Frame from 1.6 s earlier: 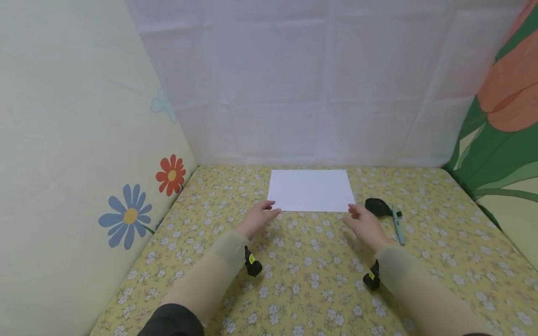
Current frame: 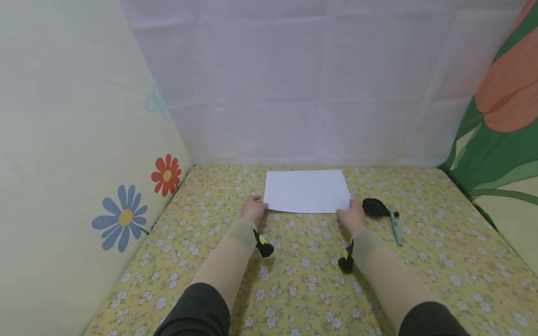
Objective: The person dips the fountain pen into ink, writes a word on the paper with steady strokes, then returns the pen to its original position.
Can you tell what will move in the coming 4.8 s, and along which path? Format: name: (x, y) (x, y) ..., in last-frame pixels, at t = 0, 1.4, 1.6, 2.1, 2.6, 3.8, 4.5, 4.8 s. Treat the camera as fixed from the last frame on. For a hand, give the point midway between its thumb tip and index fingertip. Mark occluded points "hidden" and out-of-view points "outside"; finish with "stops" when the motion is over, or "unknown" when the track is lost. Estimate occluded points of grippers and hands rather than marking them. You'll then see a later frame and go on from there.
white sheet of paper: (307, 191) (303, 203) (305, 205) (306, 211) (307, 215) (311, 222) stops
left hand: (255, 200) (249, 214) (250, 216) (249, 221) (249, 227) (258, 235) (272, 239) (273, 239)
right hand: (337, 204) (340, 216) (342, 219) (346, 225) (346, 233) (351, 241) stops

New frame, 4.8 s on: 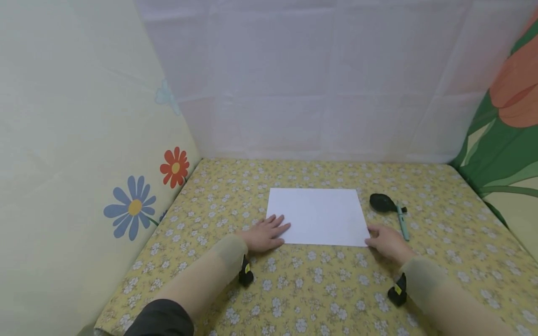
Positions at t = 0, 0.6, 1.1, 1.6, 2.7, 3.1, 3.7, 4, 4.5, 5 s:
teal fountain pen: (402, 220) (402, 220) (402, 220) (403, 220) (398, 210) (398, 208) (395, 207) (392, 205) stops
right hand: (359, 235) (370, 228) (399, 218) (392, 226) (389, 212) (388, 211) (387, 215) (383, 205) (381, 200) (379, 198)

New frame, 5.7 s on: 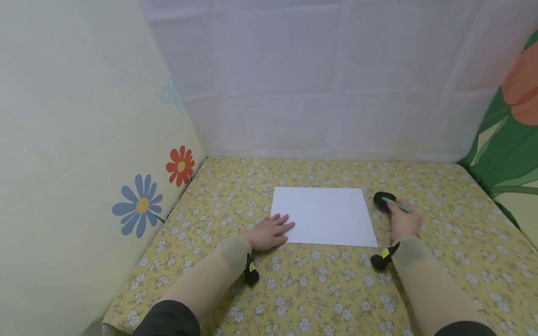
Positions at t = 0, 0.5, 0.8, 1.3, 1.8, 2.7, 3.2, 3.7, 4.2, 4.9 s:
teal fountain pen: (398, 205) (401, 206) (401, 204) (379, 204) (356, 205) (332, 204) (331, 207) stops
right hand: (384, 199) (388, 199) (385, 197) (361, 197) (336, 198) (310, 203) (308, 207) stops

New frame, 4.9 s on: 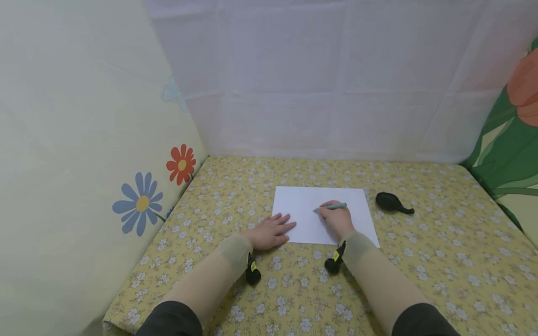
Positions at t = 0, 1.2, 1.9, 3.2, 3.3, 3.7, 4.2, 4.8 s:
teal fountain pen: (330, 207) (340, 208) (345, 208) (351, 207) (351, 207) (349, 206) (341, 203) (338, 202)
right hand: (310, 209) (320, 209) (324, 208) (330, 207) (330, 206) (326, 205) (320, 203) (317, 202)

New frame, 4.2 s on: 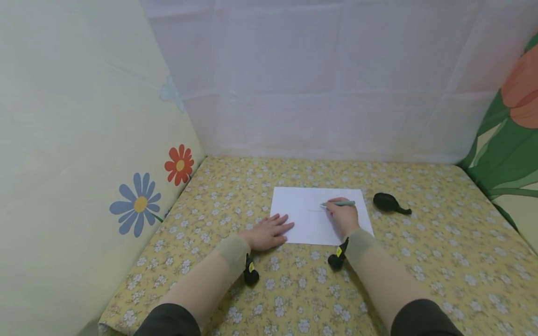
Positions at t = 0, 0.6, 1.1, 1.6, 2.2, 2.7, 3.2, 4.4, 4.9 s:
teal fountain pen: (339, 203) (336, 203) (335, 203) (335, 203) (335, 206) (335, 208) (334, 210) (329, 216) (327, 217)
right hand: (317, 204) (315, 203) (315, 203) (315, 205) (316, 209) (315, 211) (314, 213) (310, 220) (308, 221)

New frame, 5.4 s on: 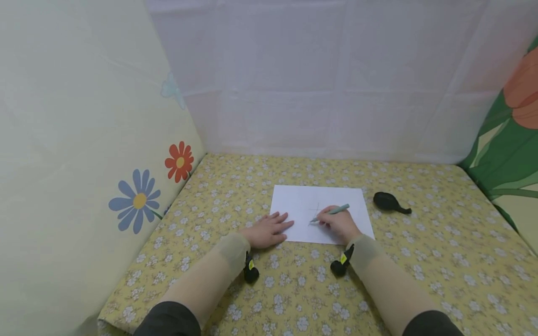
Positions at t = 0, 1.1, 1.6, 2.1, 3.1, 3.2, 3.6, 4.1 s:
teal fountain pen: (330, 214) (339, 209) (338, 209) (338, 209) (339, 211) (340, 212) stops
right hand: (309, 217) (317, 210) (316, 209) (316, 210) (318, 213) (318, 213) stops

